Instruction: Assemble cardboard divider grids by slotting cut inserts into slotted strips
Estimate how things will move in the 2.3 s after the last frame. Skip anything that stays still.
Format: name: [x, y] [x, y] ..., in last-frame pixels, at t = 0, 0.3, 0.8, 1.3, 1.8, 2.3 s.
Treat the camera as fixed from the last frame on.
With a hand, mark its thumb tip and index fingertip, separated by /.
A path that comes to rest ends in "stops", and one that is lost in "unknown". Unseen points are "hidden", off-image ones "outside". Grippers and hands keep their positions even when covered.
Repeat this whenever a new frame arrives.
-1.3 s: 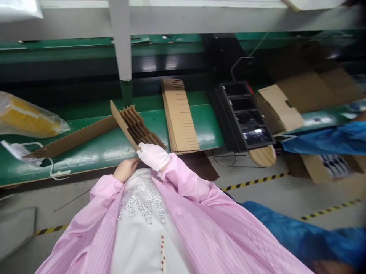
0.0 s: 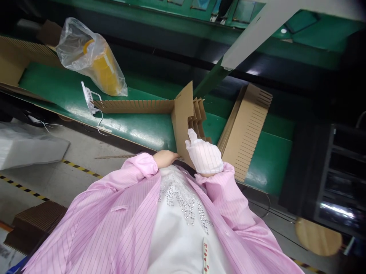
cardboard divider grid with long slotted strips: [197, 123] [201, 130] [198, 125] [192, 123] [189, 126] [189, 125]
notched cardboard insert: [183, 122] [187, 122] [185, 125] [177, 128] [174, 129] [174, 128]
left hand: [177, 160]/[180, 159] [177, 160]/[179, 160] [177, 160]/[180, 160] [176, 161]/[179, 162] [175, 162]/[176, 164] [174, 161]/[173, 162]
right hand: [189, 142]/[191, 131] [192, 146]/[196, 133] [190, 145]/[193, 133] [183, 139]/[183, 134] [180, 143]/[179, 135] [181, 143]/[178, 144]

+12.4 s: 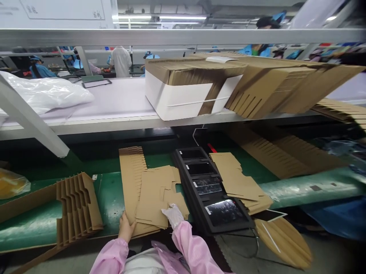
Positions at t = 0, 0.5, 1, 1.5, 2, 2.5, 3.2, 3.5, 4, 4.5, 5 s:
cardboard divider grid with long slotted strips: [75, 207] [75, 207] [65, 214] [72, 209] [86, 198] [84, 203] [82, 203] [76, 208] [80, 209] [81, 209] [70, 213]
notched cardboard insert: [156, 198] [157, 198] [87, 209] [43, 215] [44, 217] [52, 213] [59, 212] [61, 217] [61, 217] [61, 217] hidden
notched cardboard insert: hidden hidden [160, 197] [160, 197] [160, 197] [160, 197] [160, 197] [160, 197] [160, 197] [155, 192] [91, 211]
left hand: [133, 222]/[125, 212] [130, 232]/[123, 217] [32, 259]/[41, 246] [45, 257]/[54, 253] [43, 261]/[54, 256] [44, 262]/[53, 258] [44, 263]/[52, 259] [40, 263]/[49, 252] [37, 260]/[47, 251] [37, 265]/[47, 259] [43, 263]/[47, 262]
right hand: [167, 203]/[170, 201] [161, 208]/[167, 204] [83, 247]/[100, 222] [33, 258]/[24, 239] [38, 249]/[36, 227] [46, 240]/[45, 222] [51, 233]/[57, 223] [70, 219]/[76, 204] [137, 221]/[149, 221] [133, 209]/[137, 218] [47, 264]/[57, 259]

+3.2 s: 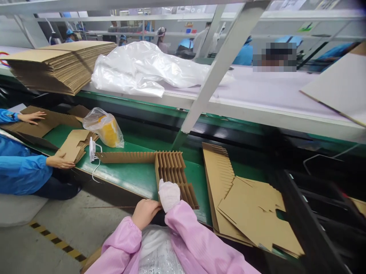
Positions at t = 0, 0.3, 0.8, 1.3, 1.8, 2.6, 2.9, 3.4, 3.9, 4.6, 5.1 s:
cardboard divider grid with long slotted strips: [173, 174] [168, 176] [172, 178] [172, 179] [160, 177] [181, 176] [178, 178] [174, 178] [173, 179] [180, 172] [173, 167]
notched cardboard insert: [247, 209] [247, 209] [247, 209] [241, 199] [176, 184] [167, 175] [162, 175] [157, 174] [156, 175] [157, 180] [158, 185]
left hand: [159, 207]/[162, 208] [157, 206]/[162, 201] [156, 203]/[160, 200] [154, 206]/[158, 206] [157, 207]/[157, 208] [156, 207]/[156, 209] stops
right hand: [163, 187]/[162, 181] [182, 185]/[183, 174] [247, 222]/[260, 230] [241, 207]/[244, 218] [191, 216]/[186, 214] [176, 205]/[178, 199] [170, 203]/[171, 197] [163, 196]/[165, 185] [162, 199]/[161, 195] [152, 166]/[159, 156] [157, 164]/[158, 152]

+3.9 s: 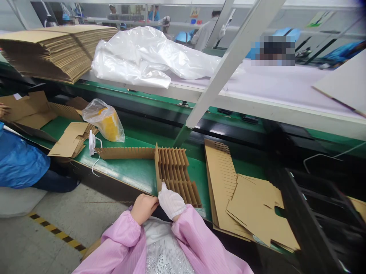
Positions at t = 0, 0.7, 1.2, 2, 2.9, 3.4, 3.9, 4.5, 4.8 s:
cardboard divider grid with long slotted strips: [174, 174] [181, 167] [174, 162] [174, 173] [174, 173] [178, 175] [164, 170] [188, 175] [184, 174]
notched cardboard insert: [157, 170] [159, 175] [158, 180] [156, 164] [164, 171] [164, 171] hidden hidden hidden
notched cardboard insert: [253, 207] [253, 207] [253, 207] [253, 207] [253, 207] [223, 189] [195, 172] [175, 172] [169, 172]
left hand: [157, 203]/[158, 206] [158, 203]/[158, 206] [157, 203]/[156, 206] [155, 203]/[154, 205] [160, 197]/[162, 198] [162, 199]/[165, 197] [155, 202]/[157, 202] [161, 203]/[160, 204] [160, 203]/[158, 205]
right hand: [164, 195]/[162, 190] [154, 161]/[161, 151] [159, 159]/[160, 147] [146, 180]/[145, 169] [267, 210]/[268, 208] unknown

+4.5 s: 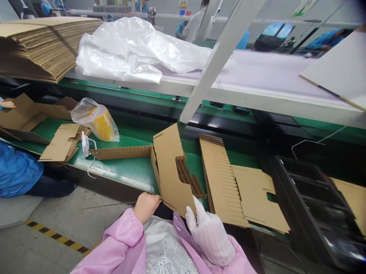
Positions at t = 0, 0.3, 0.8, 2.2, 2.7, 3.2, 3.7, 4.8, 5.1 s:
cardboard divider grid with long slotted strips: [184, 171] [180, 171] [180, 171] [175, 172] [174, 172] [173, 172] [171, 168] [175, 162] [174, 163]
notched cardboard insert: [172, 169] [165, 169] [165, 168] [156, 168] [157, 169] [155, 169] [153, 167] [158, 169] [157, 169]
right hand: [189, 207]/[189, 194] [183, 204]/[184, 191] [182, 202]/[182, 190] [170, 200]/[169, 185] [169, 200]/[168, 186] [168, 200]/[167, 185] [156, 190]/[164, 175] [168, 178]/[164, 160] [167, 180]/[161, 161]

